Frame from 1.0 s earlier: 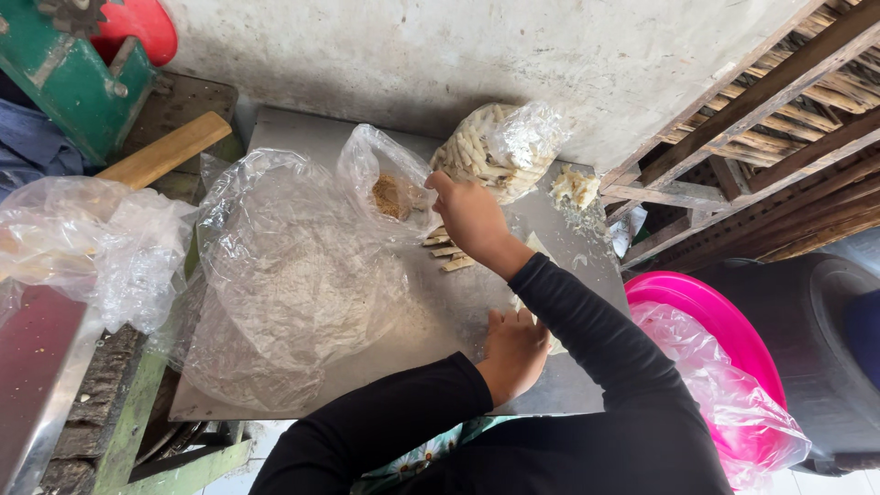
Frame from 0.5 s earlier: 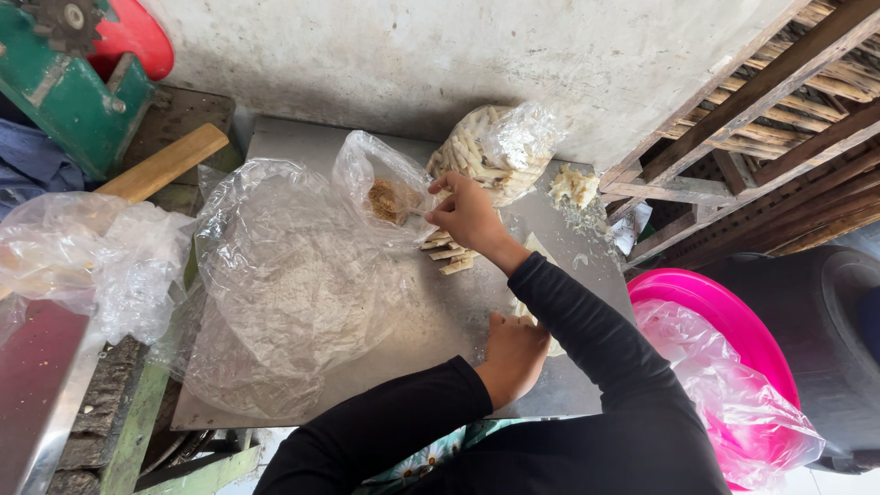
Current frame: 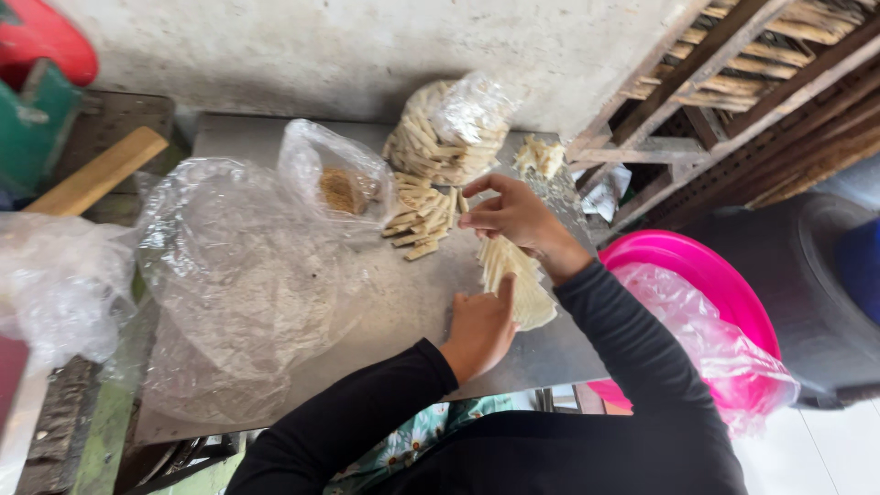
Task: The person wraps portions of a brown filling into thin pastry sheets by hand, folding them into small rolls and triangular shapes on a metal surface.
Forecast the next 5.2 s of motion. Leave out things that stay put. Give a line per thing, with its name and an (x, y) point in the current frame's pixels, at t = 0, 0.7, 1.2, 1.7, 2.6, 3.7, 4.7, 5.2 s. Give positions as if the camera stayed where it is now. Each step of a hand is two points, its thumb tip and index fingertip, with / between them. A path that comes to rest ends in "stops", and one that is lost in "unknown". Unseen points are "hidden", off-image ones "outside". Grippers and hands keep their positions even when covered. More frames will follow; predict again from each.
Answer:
small metal spoon: (449, 247) (553, 308) (573, 309) hidden hidden hidden hidden hidden
left hand: (516, 326)/(509, 274) (519, 328)/(506, 278) (514, 326)/(500, 284) (521, 325)/(507, 285) (535, 319)/(535, 279) (528, 315)/(526, 277) (526, 325)/(520, 286) (534, 316)/(531, 276)
right hand: (466, 219)/(466, 197) (577, 311)/(574, 290) (601, 314)/(594, 300) (435, 192)/(439, 177) (560, 318)/(571, 294) (562, 320)/(572, 293) (551, 324)/(557, 302) (552, 317)/(558, 295)

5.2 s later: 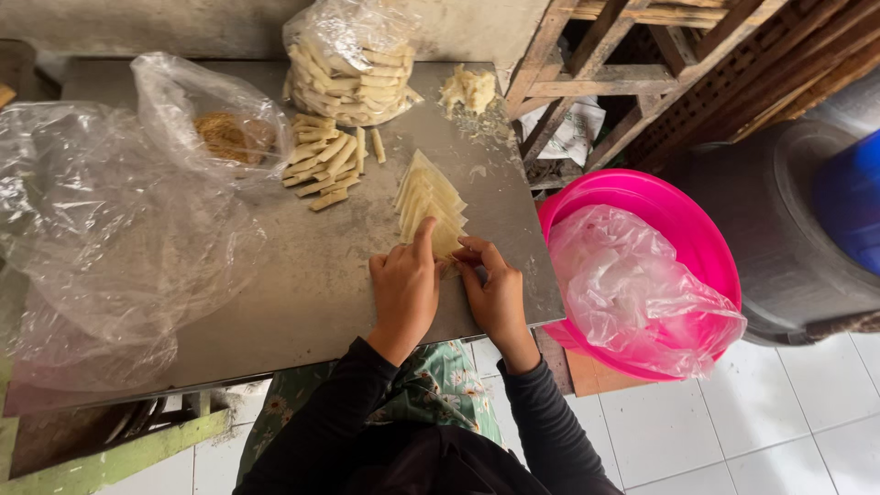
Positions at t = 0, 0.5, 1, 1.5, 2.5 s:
left hand: (441, 263)/(431, 218) (445, 280)/(448, 231) (448, 262)/(444, 224) (447, 265)/(446, 230) (437, 249)/(430, 223)
right hand: (461, 263)/(464, 238) (465, 273)/(453, 227) (459, 256)/(447, 223) (462, 263)/(453, 224) (455, 246)/(456, 211)

